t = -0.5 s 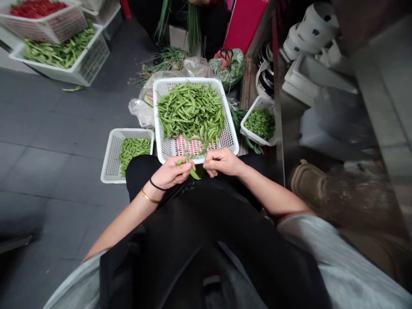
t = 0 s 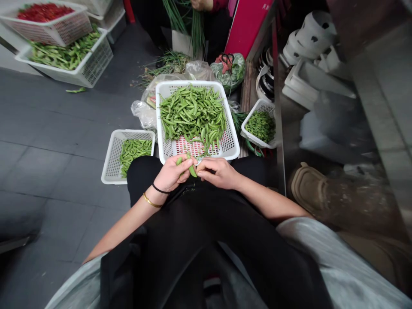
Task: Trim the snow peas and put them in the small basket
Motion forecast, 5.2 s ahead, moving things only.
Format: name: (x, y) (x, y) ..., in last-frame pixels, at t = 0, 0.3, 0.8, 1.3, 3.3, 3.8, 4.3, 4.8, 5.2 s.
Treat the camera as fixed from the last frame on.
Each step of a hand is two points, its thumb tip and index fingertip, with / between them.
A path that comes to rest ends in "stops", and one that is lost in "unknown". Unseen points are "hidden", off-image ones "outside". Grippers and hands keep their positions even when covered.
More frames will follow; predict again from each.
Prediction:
handful of snow peas: (187, 167) (181, 170) (182, 166) (155, 148) (178, 159) (176, 159) (181, 159) (176, 162) (180, 158)
snow pea pod: hidden hidden hidden hidden hidden hidden (191, 148) (189, 157) (191, 163)
left hand: (193, 160)/(195, 163) (190, 168)/(195, 171) (194, 167)/(194, 173) (149, 139)/(159, 141) (188, 148)/(188, 152) (188, 149)/(189, 153) (189, 148)/(189, 153) (188, 151)/(185, 158) (194, 158)/(191, 161)
right hand: (198, 173)/(200, 177) (220, 144)/(218, 144) (194, 156)/(196, 164) (204, 145)/(200, 141) (210, 135)/(210, 134) (209, 140)/(210, 136) (189, 148)/(185, 145) (196, 159)/(194, 160) (199, 156)/(200, 159)

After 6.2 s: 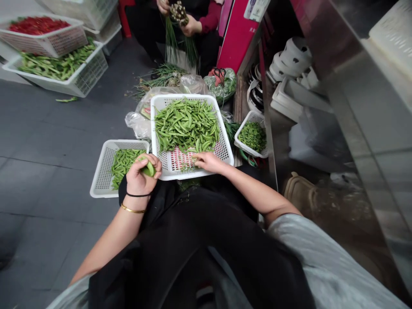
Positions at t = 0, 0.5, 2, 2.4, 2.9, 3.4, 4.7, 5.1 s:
handful of snow peas: (147, 167) (171, 181) (175, 171) (143, 165) (159, 171) (174, 175) (147, 166) (159, 173)
left hand: (151, 160)/(154, 164) (184, 171)/(182, 174) (186, 178)/(184, 176) (149, 155)/(149, 162) (172, 163)/(171, 165) (188, 166)/(181, 168) (151, 156)/(155, 159) (168, 165)/(168, 161)
right hand: (196, 162)/(195, 160) (207, 146)/(206, 147) (191, 164)/(193, 170) (202, 166)/(197, 165) (188, 153)/(188, 153) (191, 177)/(192, 176) (197, 164)/(197, 162) (204, 151)/(208, 155)

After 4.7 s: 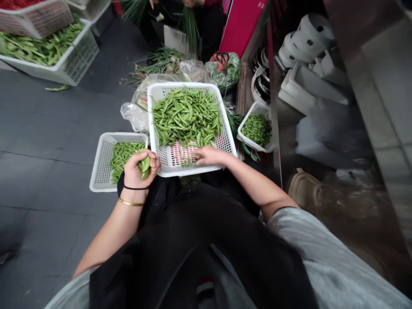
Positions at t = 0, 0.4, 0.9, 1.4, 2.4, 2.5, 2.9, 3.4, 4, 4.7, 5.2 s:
handful of snow peas: (144, 165) (158, 171) (173, 174) (173, 183) (145, 165) (150, 170) (160, 176) (164, 179) (171, 162) (160, 166) (170, 168)
snow pea pod: hidden hidden hidden hidden hidden hidden hidden hidden (184, 165) (172, 161) (177, 173)
left hand: (149, 153)/(153, 157) (167, 163)/(167, 159) (187, 162)/(181, 163) (188, 172)/(187, 173) (143, 146)/(146, 152) (154, 153)/(154, 152) (176, 163)/(170, 164) (180, 165)/(173, 167) (186, 157)/(179, 152) (170, 150)/(166, 153) (186, 165)/(181, 162)
right hand: (198, 160)/(198, 158) (205, 146)/(209, 149) (189, 176)/(193, 172) (206, 148)/(207, 157) (193, 156)/(192, 153) (196, 150)/(199, 151) (206, 151)/(208, 154) (206, 150)/(209, 152) (183, 159)/(184, 157) (203, 140)/(201, 144) (178, 184)/(185, 186)

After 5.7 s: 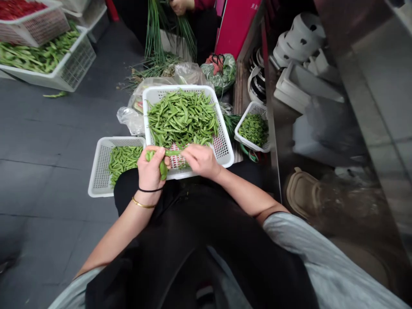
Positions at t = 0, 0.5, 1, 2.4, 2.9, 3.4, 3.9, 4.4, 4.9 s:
handful of snow peas: (159, 165) (146, 168) (170, 171) (165, 178) (104, 155) hidden hidden hidden hidden
snow pea pod: hidden hidden hidden hidden hidden hidden (187, 167) (192, 171) (184, 158)
left hand: (169, 150)/(164, 154) (150, 152)/(150, 157) (187, 164)/(181, 165) (173, 162)/(169, 163) (116, 155)/(108, 154) (118, 152)/(119, 152) (190, 165)/(187, 165) (188, 167)/(184, 168) (180, 158)/(177, 158)
right hand: (182, 154)/(184, 161) (199, 152)/(196, 153) (184, 161)/(178, 157) (189, 146)/(193, 155) (201, 155)/(203, 152) unknown

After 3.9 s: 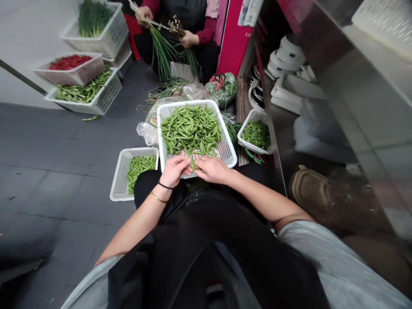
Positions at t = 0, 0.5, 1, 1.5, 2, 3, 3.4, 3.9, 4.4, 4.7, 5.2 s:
snow pea pod: (192, 163) (196, 166) (189, 156) (178, 155) hidden hidden hidden hidden hidden hidden hidden
handful of snow peas: hidden hidden hidden hidden hidden (188, 161) (189, 168) (189, 168) (157, 158) (164, 162) (171, 170)
left hand: (194, 160)/(192, 162) (192, 162)/(190, 164) (185, 155)/(183, 155) (176, 152)/(176, 156) (168, 160)/(168, 161) (187, 155)/(184, 158) (191, 164)/(192, 165) (196, 173)/(195, 174) (157, 150)/(162, 151) (167, 156)/(170, 154) (175, 159)/(175, 160)
right hand: (195, 170)/(195, 168) (195, 156)/(196, 160) (196, 160)/(197, 161) (200, 150)/(200, 155) (214, 155)/(213, 153) (192, 160)/(195, 164) (207, 142)/(208, 149) (191, 164)/(198, 170) (206, 159)/(206, 159) (213, 159)/(209, 158) (210, 156)/(211, 154)

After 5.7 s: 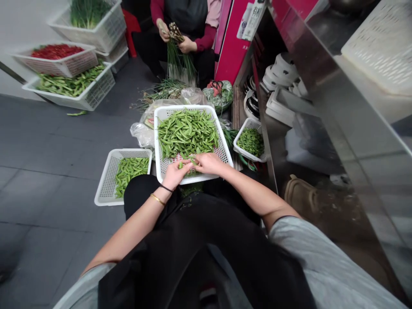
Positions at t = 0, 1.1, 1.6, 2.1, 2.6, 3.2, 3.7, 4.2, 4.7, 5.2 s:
handful of snow peas: (182, 166) (161, 165) (172, 169) (157, 155) (162, 169) (180, 162) (183, 161) (177, 153) (180, 162) (166, 167)
snow pea pod: (192, 161) (177, 165) (185, 170) (162, 156) hidden hidden hidden hidden hidden hidden
snow pea pod: hidden hidden hidden hidden hidden (191, 165) (188, 162) (189, 154) (188, 162) hidden
left hand: (192, 164)/(190, 164) (176, 162)/(173, 165) (182, 168)/(182, 165) (165, 149)/(165, 153) (170, 161)/(173, 160) (193, 159)/(188, 164) (189, 150)/(185, 159) (189, 153)/(188, 154) (194, 165)/(190, 171) (173, 158)/(173, 158)
right hand: (196, 165)/(198, 163) (202, 158)/(203, 161) (192, 170)/(197, 173) (201, 160)/(200, 161) (203, 165)/(204, 164) (188, 165)/(192, 160) (193, 154)/(197, 160) (192, 159)/(194, 162) (190, 166)/(194, 172) (204, 157)/(204, 152)

